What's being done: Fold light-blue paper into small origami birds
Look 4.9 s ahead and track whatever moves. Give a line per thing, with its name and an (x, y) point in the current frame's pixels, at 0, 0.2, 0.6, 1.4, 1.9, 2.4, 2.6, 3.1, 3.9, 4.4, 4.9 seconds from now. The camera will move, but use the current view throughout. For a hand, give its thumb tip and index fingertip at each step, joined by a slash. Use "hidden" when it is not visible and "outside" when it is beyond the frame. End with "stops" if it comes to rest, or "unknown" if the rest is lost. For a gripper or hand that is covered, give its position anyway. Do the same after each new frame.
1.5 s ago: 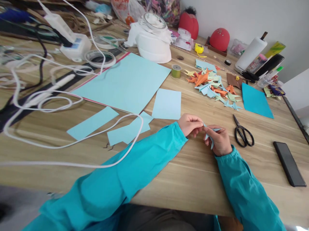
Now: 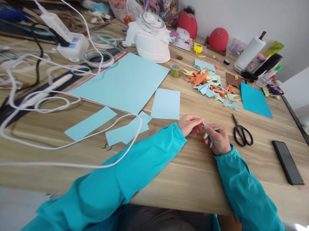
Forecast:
left hand: (205, 120)/(204, 126) (205, 122)/(203, 127) (208, 122)/(203, 126) (207, 124)/(203, 126) (207, 124)/(201, 127) (205, 122)/(201, 127) (208, 124)/(200, 127) (206, 120)/(202, 128) (211, 123)/(204, 128) (206, 117)/(202, 125) (209, 122)/(201, 126)

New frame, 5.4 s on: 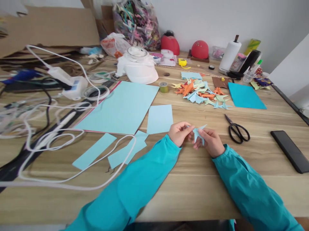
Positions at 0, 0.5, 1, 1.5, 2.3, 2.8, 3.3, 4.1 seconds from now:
light-blue origami bird: (198, 133) (192, 131) (193, 133) (193, 133) (194, 132) (195, 132) stops
left hand: (198, 127)/(193, 130) (198, 128)/(194, 132) (199, 131)/(195, 136) (200, 134)/(195, 137) (200, 134)/(195, 135) (201, 135)/(194, 138) (201, 135)/(194, 139) (200, 132)/(195, 137)

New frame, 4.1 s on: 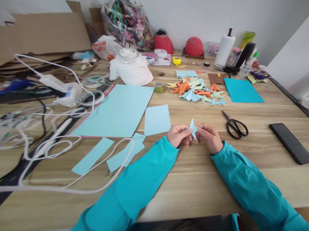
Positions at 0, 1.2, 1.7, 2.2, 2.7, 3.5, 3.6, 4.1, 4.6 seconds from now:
left hand: (196, 130)/(192, 136) (198, 134)/(192, 137) (199, 136)/(194, 139) (200, 136)/(195, 140) (199, 133)/(192, 137) (197, 128)/(194, 134) (196, 126)/(193, 133) (192, 123)/(192, 130) (199, 131)/(191, 137)

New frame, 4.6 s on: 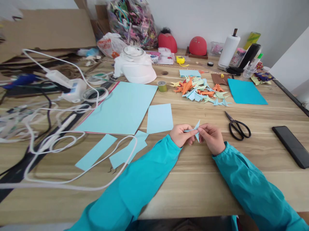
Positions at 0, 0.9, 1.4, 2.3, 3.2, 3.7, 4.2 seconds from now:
light-blue origami bird: (196, 131) (198, 127) (200, 124) (194, 124) (197, 130) stops
left hand: (202, 131)/(194, 137) (195, 123)/(191, 132) (187, 117)/(186, 125) (198, 127)/(197, 127) (192, 129)/(197, 129) (197, 130)/(196, 126) (197, 131)/(196, 128)
right hand: (198, 129)/(197, 132) (201, 126)/(200, 130) (204, 123)/(204, 125) (192, 137)/(193, 122) (199, 132)/(198, 130) (197, 131)/(199, 131) (196, 132)/(198, 130)

